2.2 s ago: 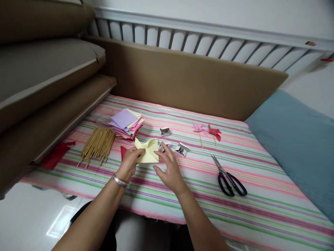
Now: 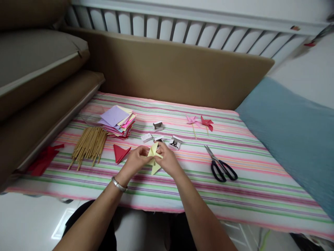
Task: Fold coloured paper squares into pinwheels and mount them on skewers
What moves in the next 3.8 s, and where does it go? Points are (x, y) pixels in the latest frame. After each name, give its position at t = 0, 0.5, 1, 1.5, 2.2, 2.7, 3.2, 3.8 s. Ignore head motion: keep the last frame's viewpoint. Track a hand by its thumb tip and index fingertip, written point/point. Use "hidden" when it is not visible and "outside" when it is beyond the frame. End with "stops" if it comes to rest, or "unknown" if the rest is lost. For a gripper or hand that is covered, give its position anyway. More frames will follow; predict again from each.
yellow paper pinwheel: (154, 156) (154, 152) (152, 152) (152, 152) (151, 152) (138, 147) (140, 147) (147, 151)
left hand: (152, 157)/(150, 152) (154, 153)/(155, 150) (153, 153)/(154, 152) (153, 153)/(152, 152) (153, 152)/(152, 150) (139, 146)/(138, 145) (141, 146)/(140, 145) (150, 153)/(150, 149)
right hand: (156, 157)/(154, 143) (156, 150)/(159, 142) (154, 150)/(157, 141) (153, 150)/(157, 142) (152, 150)/(156, 142) (154, 160)/(147, 149) (152, 156)/(147, 152) (151, 155)/(150, 156)

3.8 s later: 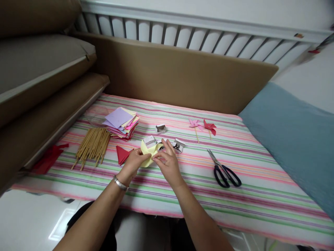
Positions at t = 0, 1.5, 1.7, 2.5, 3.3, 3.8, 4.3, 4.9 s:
yellow paper pinwheel: (150, 153) (153, 155) (154, 156) (98, 179) (52, 204) (58, 202) (74, 195) (104, 177)
wooden skewer: hidden hidden hidden hidden hidden hidden (151, 180) (161, 171)
left hand: (153, 155)/(153, 152) (154, 156)/(155, 153) (156, 158)/(157, 154) (100, 183)/(102, 177) (54, 207)/(58, 200) (58, 206)/(63, 197) (75, 199)/(79, 191) (107, 179)/(105, 177)
right hand: (155, 157)/(153, 158) (157, 155)/(157, 152) (155, 157)/(156, 157) (155, 175)/(154, 172) (102, 167)/(105, 165) (101, 162)/(104, 165) (164, 194)/(163, 192) (172, 175)/(170, 174)

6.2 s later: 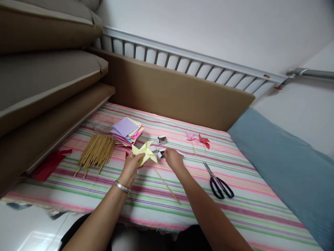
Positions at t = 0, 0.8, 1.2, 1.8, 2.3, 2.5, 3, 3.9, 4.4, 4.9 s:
yellow paper pinwheel: (145, 153) (149, 156) (149, 157) (157, 161) (157, 163) (157, 163) (157, 164) stops
left hand: (146, 154)/(145, 152) (151, 156)/(148, 155) (151, 157)/(149, 155) (160, 162)/(158, 159) (162, 164)/(162, 161) stops
right hand: (167, 154)/(165, 156) (168, 175)/(165, 175) (167, 174)/(165, 175) (163, 167)/(161, 168) (162, 166)/(161, 168) (162, 166)/(161, 167) (163, 166)/(162, 167) stops

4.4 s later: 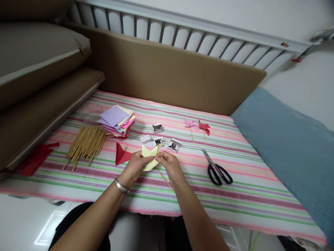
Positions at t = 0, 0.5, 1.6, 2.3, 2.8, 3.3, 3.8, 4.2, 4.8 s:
yellow paper pinwheel: (150, 156) (151, 156) (151, 156) (153, 156) (152, 156) (149, 156) (144, 150) (138, 147) (125, 137)
left hand: (155, 157)/(155, 153) (155, 156)/(155, 152) (155, 157)/(156, 154) (157, 158)/(156, 154) (156, 158)/(156, 154) (154, 158)/(153, 154) (147, 150)/(144, 149) (142, 147)/(141, 145) (129, 139)/(127, 136)
right hand: (155, 157)/(156, 157) (156, 157)/(155, 159) (156, 157)/(157, 157) (157, 156)/(158, 157) (156, 156)/(158, 157) (156, 158)/(156, 149) (175, 146)/(174, 147) (173, 145)/(174, 147) (170, 146)/(169, 145)

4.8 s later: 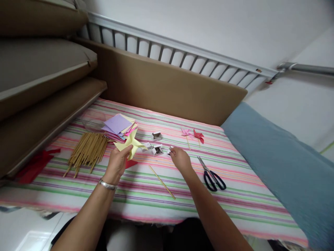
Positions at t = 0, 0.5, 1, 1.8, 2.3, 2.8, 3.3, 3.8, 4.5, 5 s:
yellow paper pinwheel: (130, 144) (118, 139) (128, 143) (161, 174) (159, 172) stops
wooden skewer: (162, 182) (162, 182) (162, 182) (166, 176) (164, 173) (158, 165) stops
left hand: (134, 145)/(131, 143) (121, 141)/(119, 137) (131, 145)/(129, 141) (159, 174)/(162, 174) (155, 169)/(159, 168) stops
right hand: (170, 153)/(168, 152) (157, 160)/(154, 158) (154, 166)/(153, 162) (160, 165)/(158, 162) (157, 166)/(157, 164) (156, 166)/(156, 165) (155, 167)/(156, 166) (156, 167)/(157, 166) (155, 169)/(157, 166) (156, 170)/(157, 166)

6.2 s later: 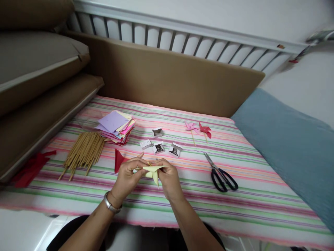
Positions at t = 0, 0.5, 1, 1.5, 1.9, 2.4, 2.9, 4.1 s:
yellow paper pinwheel: (153, 172) (152, 170) (153, 171) (153, 169) (152, 169) (141, 158) (138, 147) (140, 139)
wooden skewer: hidden hidden hidden hidden hidden (156, 179) (150, 164) (151, 161)
left hand: (149, 168)/(151, 170) (149, 168)/(150, 169) (149, 168)/(150, 169) (149, 167)/(150, 169) (148, 166)/(149, 168) (142, 158)/(138, 158) (128, 150)/(123, 137) (132, 153)/(130, 140)
right hand: (152, 167)/(152, 167) (151, 166)/(151, 166) (151, 167)/(151, 166) (151, 167)/(151, 167) (151, 167)/(151, 166) (149, 172)/(146, 166) (152, 171)/(152, 174) (153, 167)/(153, 170)

